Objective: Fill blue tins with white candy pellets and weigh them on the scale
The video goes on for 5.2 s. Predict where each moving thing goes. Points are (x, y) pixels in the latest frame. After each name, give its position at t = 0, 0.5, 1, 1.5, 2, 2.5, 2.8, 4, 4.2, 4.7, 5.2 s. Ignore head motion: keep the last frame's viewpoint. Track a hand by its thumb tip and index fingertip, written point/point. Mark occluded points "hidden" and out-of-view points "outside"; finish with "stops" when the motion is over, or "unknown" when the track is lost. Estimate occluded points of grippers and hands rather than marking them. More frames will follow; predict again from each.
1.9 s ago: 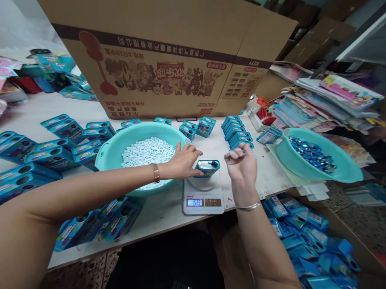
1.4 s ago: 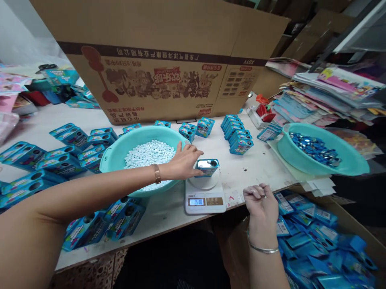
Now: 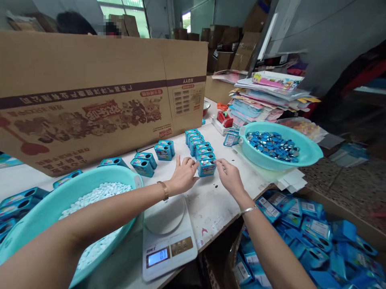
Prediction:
blue candy tin: (163, 153) (163, 153) (163, 153) (164, 152) (165, 154) (167, 157) (166, 204) (161, 205) (161, 205) (159, 207) (159, 207)
handful of white candy pellets: hidden hidden hidden hidden hidden hidden (220, 216) (168, 187) (163, 190) hidden hidden
left hand: (197, 177)/(200, 165) (204, 174)/(206, 165) (203, 169)/(203, 157) (158, 157)/(160, 144) (159, 153)/(163, 149) (161, 161)/(164, 148) (158, 208)/(164, 189) (153, 217)/(155, 189) (154, 218)/(156, 193) (141, 219)/(142, 188) (60, 198)/(59, 173)
right hand: (216, 162)/(213, 164) (211, 161)/(211, 162) (213, 171)/(213, 175) (173, 201)/(166, 200) (193, 198)/(198, 204) (216, 207)/(221, 213) (219, 204)/(221, 209) (169, 175)/(171, 176) (164, 178)/(164, 178) (167, 183)/(166, 180) (88, 264)/(92, 240)

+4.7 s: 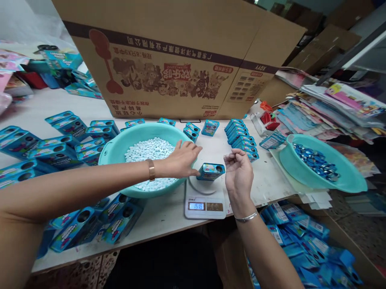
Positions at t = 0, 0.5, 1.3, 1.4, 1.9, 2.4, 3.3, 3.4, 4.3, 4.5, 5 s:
blue candy tin: (211, 171) (211, 171) (211, 171) (211, 171) (212, 172) (213, 171) (212, 172) (211, 171) (155, 147) (149, 153) (246, 162)
handful of white candy pellets: hidden hidden (172, 157) (184, 159) hidden hidden hidden hidden hidden hidden hidden
left hand: (200, 174)/(202, 152) (152, 134)/(151, 114) (161, 140)/(161, 122) (166, 144)/(167, 126) (213, 168)/(215, 152) (213, 172)/(215, 154) (213, 178)/(217, 159) (213, 177)/(212, 167) (148, 154)/(155, 148) (145, 158)/(152, 153) (247, 169)/(242, 161)
right hand: (237, 155)/(237, 152) (149, 188)/(149, 174) (171, 146)/(172, 148) (182, 145)/(185, 147) (222, 160)/(222, 165) (227, 157)/(226, 162) (271, 209)/(269, 214) (270, 206)/(267, 212) (259, 193)/(258, 201) (257, 193)/(256, 201) (267, 200)/(263, 206)

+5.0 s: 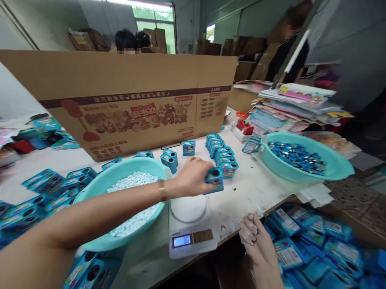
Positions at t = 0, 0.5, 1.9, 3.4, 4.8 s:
blue candy tin: (214, 179) (230, 176) stops
blue candy tin: (189, 148) (189, 148) (189, 148) (196, 195) (136, 180)
left hand: (215, 186)/(210, 179) (232, 171)/(227, 148) (171, 209)/(167, 169) (180, 201)/(180, 178) (132, 185)/(139, 172)
right hand: (251, 213)/(251, 222) (267, 218)/(263, 225) (241, 206)/(246, 209) (245, 179)/(247, 189) (240, 205)/(244, 211)

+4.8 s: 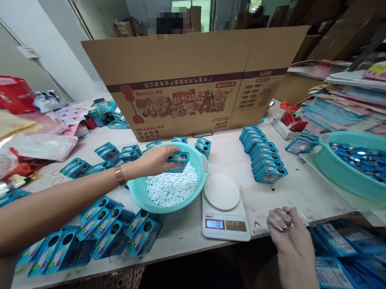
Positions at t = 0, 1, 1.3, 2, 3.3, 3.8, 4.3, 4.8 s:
blue candy tin: (177, 161) (225, 184) (225, 184) (228, 183) (234, 132) stops
blue candy tin: (202, 149) (202, 149) (202, 149) (202, 149) (202, 149) (206, 150) (215, 155) (229, 180)
handful of white candy pellets: hidden (291, 230) (291, 230) hidden hidden hidden hidden (279, 206)
left hand: (177, 165)/(182, 154) (218, 185)/(217, 151) (220, 187)/(221, 158) (228, 191)/(229, 166) (236, 133)/(234, 125) (202, 157)/(212, 141) (213, 158)/(216, 153) (227, 195)/(235, 169)
right hand: (287, 205)/(289, 213) (294, 217)/(294, 221) (290, 222)/(294, 220) (252, 176)/(248, 181) unknown

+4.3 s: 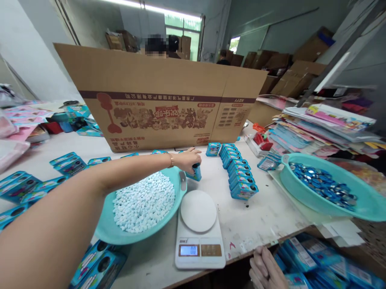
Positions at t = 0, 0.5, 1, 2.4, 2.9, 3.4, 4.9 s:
blue candy tin: (194, 171) (206, 199) (201, 200) stops
left hand: (193, 174)/(196, 168) (204, 215)/(213, 186) (200, 205)/(202, 181) (202, 212)/(201, 187) (195, 212)/(198, 183) (194, 206)/(196, 179) (159, 163)/(161, 148)
right hand: (262, 250)/(256, 253) (250, 213)/(252, 219) (235, 181)/(235, 183) (244, 185)/(244, 190) (230, 277)/(225, 277) (243, 268)/(243, 273) (143, 216)/(147, 202)

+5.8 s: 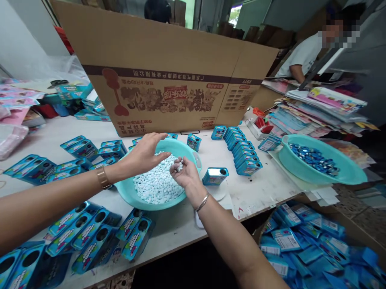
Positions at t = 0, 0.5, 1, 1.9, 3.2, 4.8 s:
blue candy tin: (215, 176) (215, 176) (217, 175) (216, 177) (223, 177) (220, 136)
handful of white candy pellets: (179, 166) (233, 165) hidden hidden (254, 202) hidden
left hand: (171, 153)/(168, 137) (215, 174)/(213, 158) (223, 181)/(219, 165) (213, 176)/(213, 164) (232, 168)/(231, 173) (198, 146)/(197, 143)
right hand: (183, 157)/(182, 159) (244, 147)/(239, 156) (243, 146)/(240, 154) (271, 201)/(273, 207) (257, 194)/(258, 198) (262, 200)/(260, 205)

